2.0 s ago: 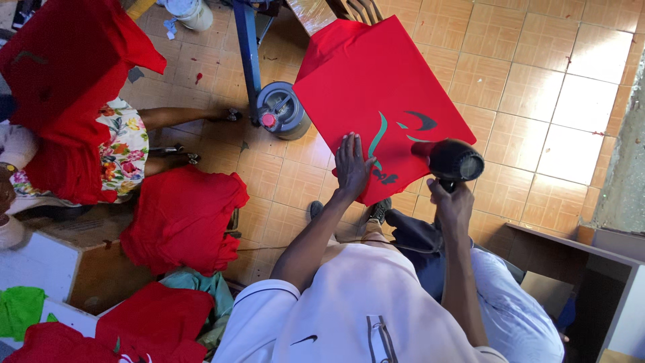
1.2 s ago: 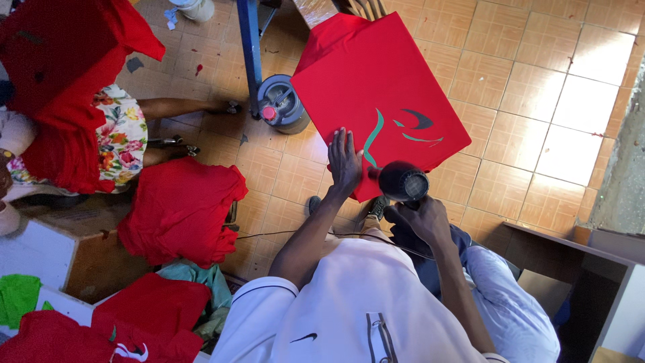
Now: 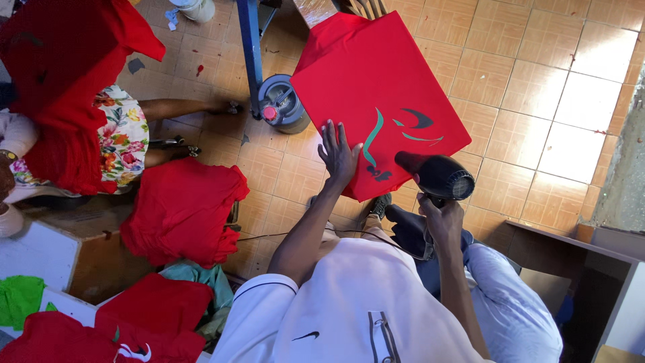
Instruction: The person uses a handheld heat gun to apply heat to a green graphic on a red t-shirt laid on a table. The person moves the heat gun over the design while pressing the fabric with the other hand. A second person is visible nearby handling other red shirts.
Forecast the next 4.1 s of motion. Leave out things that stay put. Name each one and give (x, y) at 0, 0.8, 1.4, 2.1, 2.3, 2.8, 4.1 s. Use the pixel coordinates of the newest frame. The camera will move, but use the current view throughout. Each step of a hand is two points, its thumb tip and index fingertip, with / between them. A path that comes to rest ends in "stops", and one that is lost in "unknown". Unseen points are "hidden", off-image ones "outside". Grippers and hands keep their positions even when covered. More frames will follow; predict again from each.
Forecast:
black handheld heat gun (hair dryer): (440, 176) (440, 175) (440, 183) (423, 185) (430, 184) (455, 186) (469, 199)
left hand: (363, 145)/(341, 123) (386, 185)/(375, 154) (371, 151)/(351, 127) (376, 149)/(355, 126) (390, 169)/(373, 138) (410, 179)/(406, 147) (407, 138)/(393, 108)
right hand: (419, 196)/(421, 210) (418, 193)/(419, 207) (419, 198)/(423, 210) (409, 205)/(413, 205) (415, 202)/(413, 203) (432, 199)/(439, 216) (440, 212)/(453, 217)

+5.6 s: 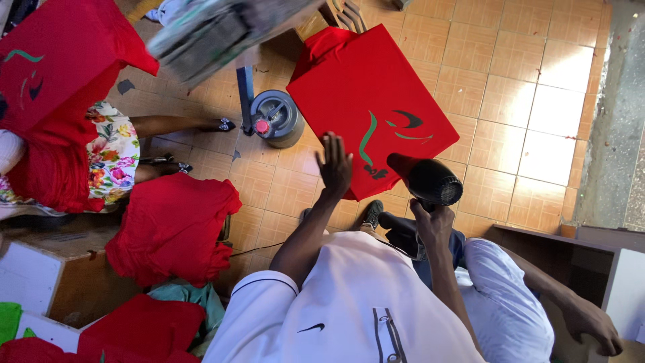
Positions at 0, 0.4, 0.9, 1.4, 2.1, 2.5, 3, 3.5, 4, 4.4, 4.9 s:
black handheld heat gun (hair dryer): (430, 182) (416, 185) (397, 205) (400, 196) (416, 181) (430, 187) (433, 191) (441, 192) (453, 200) (453, 187) (432, 180)
red t-shirt with green and black print on platen: (371, 108) (374, 111) (375, 112) (377, 110) (382, 104) (382, 104) (382, 104) (382, 104) (382, 104) (382, 104) (283, 148)
left hand: (353, 153)/(340, 137) (355, 170)/(362, 156) (347, 183)/(357, 175) (355, 181)/(357, 174) (376, 185)/(374, 160) (384, 184)/(374, 156) (385, 186)/(383, 163) (392, 186)/(384, 158) (400, 169)/(383, 139) (393, 172)/(377, 143) (296, 184)/(272, 171)
right hand: (415, 203)/(421, 208) (398, 210)/(404, 209) (377, 226)/(379, 230) (379, 217)/(386, 219) (401, 202)/(407, 203) (412, 207)/(417, 208) (414, 210)/(422, 205) (421, 209)/(428, 208) (431, 216)/(438, 214) (432, 204)/(438, 202) (416, 198)/(420, 195)

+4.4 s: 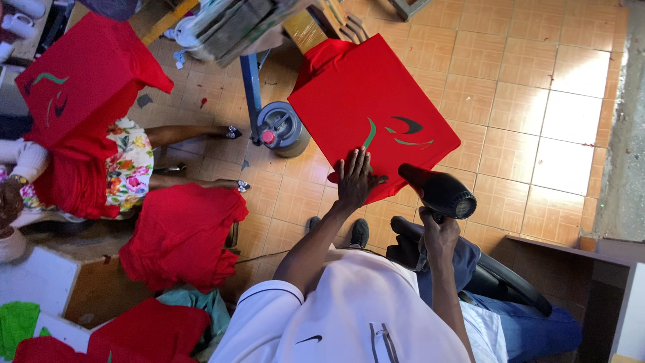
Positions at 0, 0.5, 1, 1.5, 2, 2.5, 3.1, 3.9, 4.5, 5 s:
black handheld heat gun (hair dryer): (444, 195) (424, 187) (427, 183) (460, 200) (408, 188) (397, 193) (381, 140) (435, 148) (439, 130) (419, 115)
red t-shirt with green and black print on platen: (373, 114) (280, 157) (160, 151) (73, 100) stops
red t-shirt with green and black print on platen: hidden hidden (461, 36) (398, 97) (355, 118) stops
left hand: (386, 179)/(369, 151) (293, 192)/(270, 179) (348, 162)/(331, 147) (412, 162)/(403, 139) (369, 163)/(352, 144) (348, 161)/(334, 148) (340, 169)/(320, 156) (362, 167)/(339, 146) (365, 172)/(339, 150) (364, 172)/(340, 149)
right hand: (423, 211)/(430, 210) (407, 205)/(413, 203) (410, 201)/(416, 199) (431, 213)/(443, 210) (394, 211)/(403, 220) (385, 215)/(399, 229) (370, 159)/(382, 163) (418, 165)/(426, 170) (418, 147)/(425, 152) (402, 134)/(410, 140)

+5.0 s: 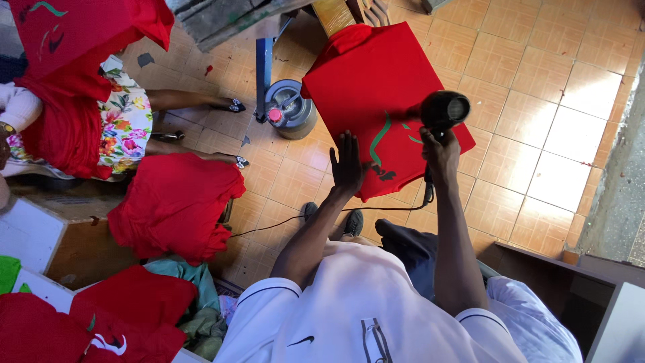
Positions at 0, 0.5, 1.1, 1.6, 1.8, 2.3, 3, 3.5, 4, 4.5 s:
black handheld heat gun (hair dryer): (443, 111) (457, 138) (466, 159) (413, 159) (412, 172) (413, 178) (419, 101) (406, 152) (427, 196) (451, 185)
red t-shirt with green and black print on platen: (381, 103) (381, 103) (381, 103) (381, 103) (381, 103) (381, 103) (375, 106) (244, 136) (131, 97) (88, 58)
red t-shirt with white, green and black print on platen: hidden hidden hidden hidden hidden hidden hidden hidden (483, 64) (414, 101)
left hand: (376, 162)/(354, 135) (376, 164)/(356, 137) (377, 167)/(359, 141) (362, 157)/(358, 144) (365, 158)/(364, 146) (367, 160)/(366, 147) (361, 161)/(354, 142) (350, 154)/(337, 137) (371, 164)/(365, 150) (385, 162)/(384, 148)
right hand: (424, 128)/(430, 136) (434, 153)/(440, 160) (443, 171)/(446, 178) (394, 177)/(403, 185) (396, 189)/(406, 196) (394, 194)/(405, 202) (398, 118)/(408, 125) (388, 175)/(392, 179) (406, 215)/(408, 222) (428, 200)/(428, 214)

